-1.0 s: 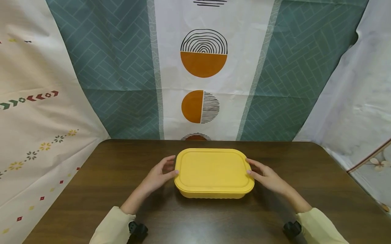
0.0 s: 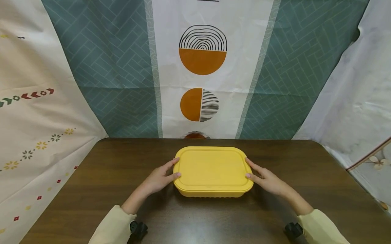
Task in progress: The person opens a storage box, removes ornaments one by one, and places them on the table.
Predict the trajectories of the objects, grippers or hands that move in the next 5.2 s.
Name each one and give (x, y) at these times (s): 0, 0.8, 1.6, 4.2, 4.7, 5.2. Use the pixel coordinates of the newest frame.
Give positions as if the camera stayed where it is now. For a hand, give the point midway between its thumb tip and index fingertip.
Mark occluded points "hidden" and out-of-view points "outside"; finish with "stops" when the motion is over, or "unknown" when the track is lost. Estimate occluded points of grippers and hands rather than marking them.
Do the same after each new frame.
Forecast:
yellow box lid: (213, 167) (213, 166) (221, 163) (299, 181) (294, 179) (289, 177)
left hand: (178, 166) (178, 166) (185, 161) unknown
right hand: (245, 167) (245, 167) (254, 160) (324, 174) unknown

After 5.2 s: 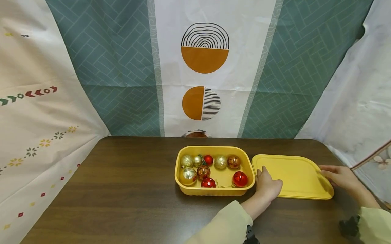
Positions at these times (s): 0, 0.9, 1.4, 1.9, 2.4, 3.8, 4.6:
shiny gold ball ornament: (188, 176) (188, 176) (188, 176) (188, 176) (189, 177) (181, 163) (144, 164)
left hand: (270, 175) (242, 170) (202, 166) (187, 169) (187, 171) (178, 163) (141, 162)
right hand: (320, 169) (269, 165) (251, 165) (245, 165) stops

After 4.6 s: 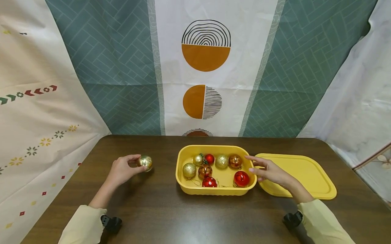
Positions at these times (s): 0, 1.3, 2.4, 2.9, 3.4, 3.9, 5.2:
shiny gold ball ornament: (145, 163) (143, 162) (152, 151) stops
copper ball ornament: (205, 171) (205, 171) (205, 171) (205, 171) (207, 170) (208, 169) (157, 162)
left hand: (141, 162) (138, 161) (192, 162) (205, 167) (206, 169) (207, 168) (152, 161)

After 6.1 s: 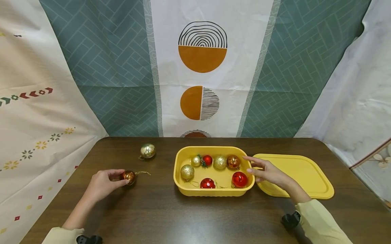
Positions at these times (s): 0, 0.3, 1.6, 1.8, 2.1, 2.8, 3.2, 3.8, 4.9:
copper ball ornament: (128, 178) (128, 179) (142, 174) stops
red polka-dot ball ornament: (208, 184) (208, 184) (208, 184) (208, 184) (208, 184) (208, 184) (210, 184) (210, 183) (168, 168)
left hand: (125, 178) (124, 179) (153, 165) (170, 165) (189, 169) (208, 181) (207, 183) (208, 183) (164, 167)

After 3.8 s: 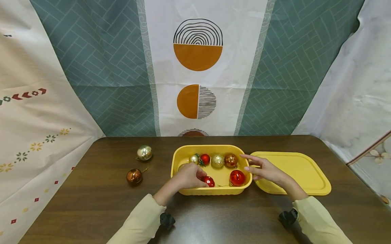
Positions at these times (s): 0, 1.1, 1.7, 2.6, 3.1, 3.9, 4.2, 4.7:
red polka-dot ball ornament: (208, 182) (165, 168) (131, 177) (117, 183) (117, 183) (124, 190) stops
left hand: (205, 182) (161, 167) (128, 176) (113, 183) (113, 183) (118, 175) (134, 170) (167, 164)

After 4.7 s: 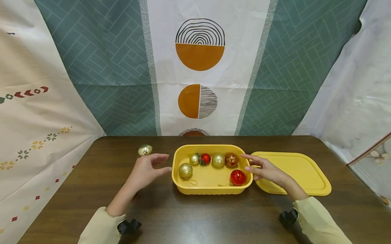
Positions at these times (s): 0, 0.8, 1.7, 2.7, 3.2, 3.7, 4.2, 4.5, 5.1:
glittery gold ball ornament: (186, 171) (187, 171) (187, 171) (176, 162) (141, 157) (123, 161) (122, 166) stops
left hand: (168, 163) (188, 166) (184, 169) (175, 160) (138, 154) (118, 158) (118, 164) stops

